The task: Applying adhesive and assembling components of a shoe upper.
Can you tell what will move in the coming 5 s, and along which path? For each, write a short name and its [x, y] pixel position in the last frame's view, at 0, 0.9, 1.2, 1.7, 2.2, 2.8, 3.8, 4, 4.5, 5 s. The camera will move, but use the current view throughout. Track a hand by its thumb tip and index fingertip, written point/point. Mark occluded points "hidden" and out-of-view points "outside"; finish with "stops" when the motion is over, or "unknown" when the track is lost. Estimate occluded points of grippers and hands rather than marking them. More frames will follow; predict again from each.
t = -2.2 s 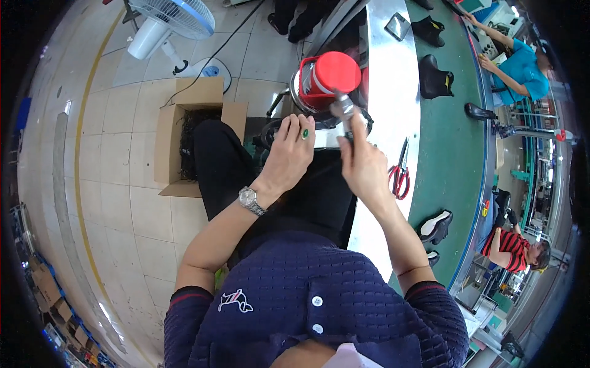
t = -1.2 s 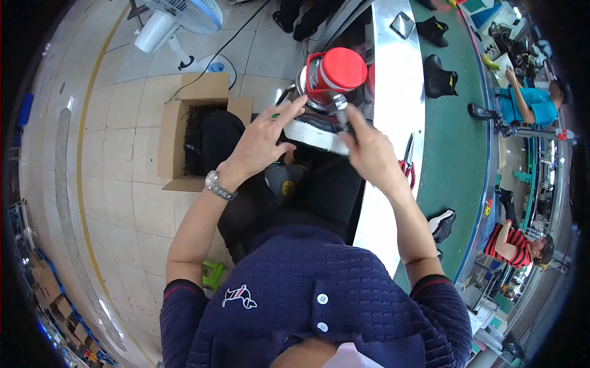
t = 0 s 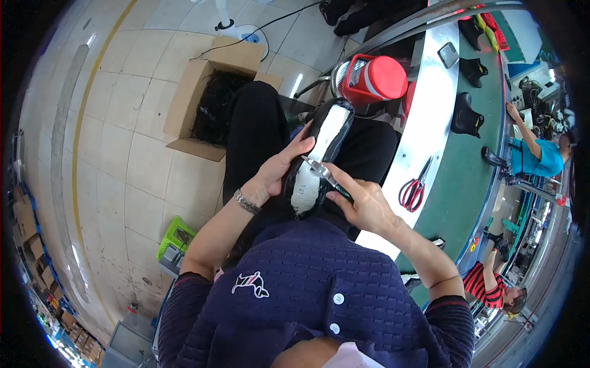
black ankle boot with white insole: [320, 155] [318, 154] [320, 152] [321, 152] [322, 149] [316, 154] [315, 172] [313, 180] [315, 160] [345, 143]
green-handled lasting pliers: [327, 177] [331, 136] [321, 153] [311, 164] [303, 179] [311, 175] [358, 214] [347, 221] [369, 223] [383, 224]
left hand: [310, 137]/[316, 124] [319, 154]/[313, 122] [310, 163]/[307, 127] [307, 172]/[300, 130] [298, 177]/[297, 147] [295, 199]/[299, 190] [315, 212]/[319, 133] [322, 196]/[325, 143] [312, 136]/[315, 126] [349, 125]/[363, 143]
right hand: [333, 196]/[326, 165] [341, 151]/[336, 110] [331, 172]/[319, 136] [328, 180]/[308, 146] [318, 190]/[301, 155] [325, 193]/[301, 166] [357, 211]/[350, 211] [347, 207]/[336, 226] [333, 193]/[337, 211] [376, 210]/[389, 202]

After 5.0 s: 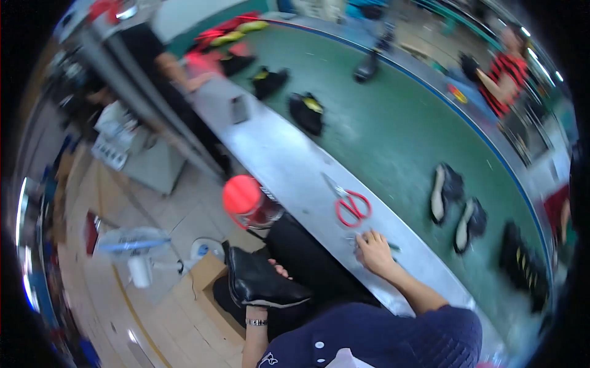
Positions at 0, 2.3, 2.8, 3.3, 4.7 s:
black ankle boot with white insole: [261, 281] [410, 164] stops
black ankle boot with white insole: [470, 224] [470, 224] [470, 224] [470, 224] [305, 250]
green-handled lasting pliers: [376, 245] [362, 243] stops
right hand: [353, 254]/[352, 236] [299, 263]/[297, 262] [298, 263]/[295, 261] [298, 245]/[293, 248] [259, 225]/[253, 227]

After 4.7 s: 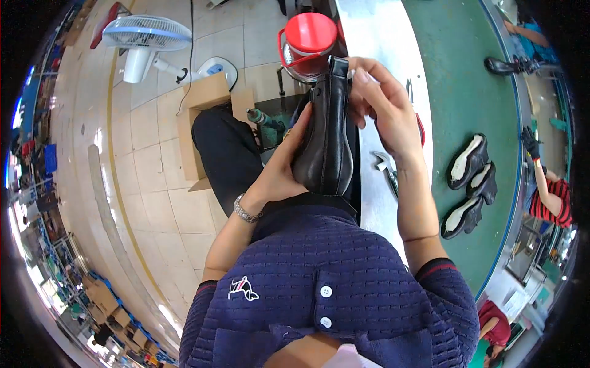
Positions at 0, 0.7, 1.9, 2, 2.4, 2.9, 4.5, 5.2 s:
black ankle boot with white insole: [326, 133] [245, 144] [245, 137] [244, 138] [250, 138] [226, 128] [236, 139] [232, 118]
left hand: [325, 186]/[307, 105] [236, 148]/[233, 133] [220, 123]/[224, 127] [214, 127]/[216, 131] [200, 144]/[192, 150] [190, 131]/[193, 137] [224, 142]/[226, 138] [210, 132]/[210, 130]
right hand: [356, 74]/[338, 71] [398, 343]/[380, 330] [369, 169]/[380, 158] [370, 170]/[381, 159] [369, 173]/[379, 161] [372, 170]/[383, 161] [382, 158]/[393, 157] [380, 161]/[394, 161]

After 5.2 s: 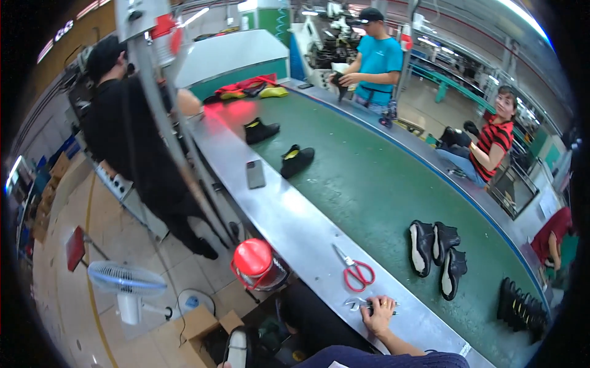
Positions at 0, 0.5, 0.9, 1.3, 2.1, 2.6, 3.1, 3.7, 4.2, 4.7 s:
black ankle boot with white insole: [240, 350] [239, 354] [259, 354] [261, 356] [266, 348] [271, 347] [272, 349] [274, 346] [267, 330] [282, 333]
green-handled lasting pliers: [369, 305] [369, 305] [365, 302] [372, 321] [258, 331] [264, 329] [235, 326] [245, 321] [356, 297] [374, 301]
left hand: [228, 364]/[226, 360] [229, 366]/[224, 365] [247, 363]/[243, 360] [251, 344]/[237, 333] [246, 330]/[242, 320] [246, 324]/[246, 317] [246, 327]/[242, 317] [276, 347]/[265, 336] [287, 353]/[244, 321] [300, 358]/[258, 326]
right hand: [362, 309]/[370, 301] [366, 306]/[377, 290] [369, 306]/[369, 289] [370, 316]/[371, 314] [273, 338]/[262, 315] [279, 334]/[264, 314] [261, 326]/[228, 310] [270, 322]/[235, 306] [359, 306]/[358, 289] [377, 306]/[379, 299]

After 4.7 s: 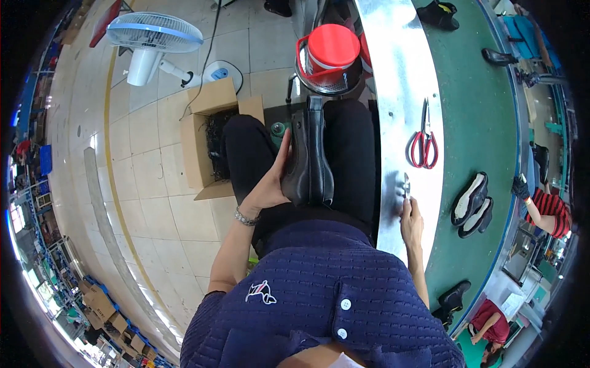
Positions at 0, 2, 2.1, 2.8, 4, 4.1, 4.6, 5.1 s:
black ankle boot with white insole: [309, 156] [328, 184] [329, 184] [328, 175] [401, 125] [396, 127] [390, 127] [407, 160]
left hand: [308, 201]/[286, 131] [338, 177]/[327, 159] [340, 178]/[328, 159] [336, 169]/[325, 154] [383, 180]/[387, 80] [380, 181]/[382, 85] [370, 176]/[382, 92] [367, 180]/[412, 145]
right hand: [405, 201]/[408, 195] [373, 192]/[378, 176] [361, 193]/[367, 179] [338, 178]/[351, 173] [419, 64]/[441, 86] [410, 68]/[440, 94] [412, 156]/[414, 110] [411, 180]/[427, 157]

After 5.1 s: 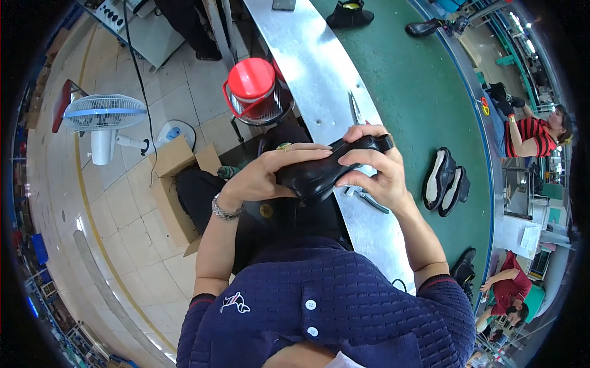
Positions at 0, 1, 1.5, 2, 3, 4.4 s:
black ankle boot with white insole: [327, 168] [330, 163] [318, 140] [211, 220] [238, 196] [236, 194]
green-handled lasting pliers: [367, 198] [367, 198] [367, 198] [367, 198] [367, 198] [364, 184]
red-handled scissors: [356, 115] [356, 115] [358, 124] [360, 132] [264, 211] [363, 139]
left hand: [301, 199]/[328, 152] [328, 194]/[316, 163] [308, 191]/[304, 134] [198, 220]/[203, 209] [225, 202]/[214, 191] [191, 157]/[197, 150]
right hand: [337, 185]/[343, 159] [327, 181]/[326, 162] [344, 131]/[368, 88] [361, 144]/[370, 134] [256, 211]/[279, 232] [365, 195]/[366, 176]

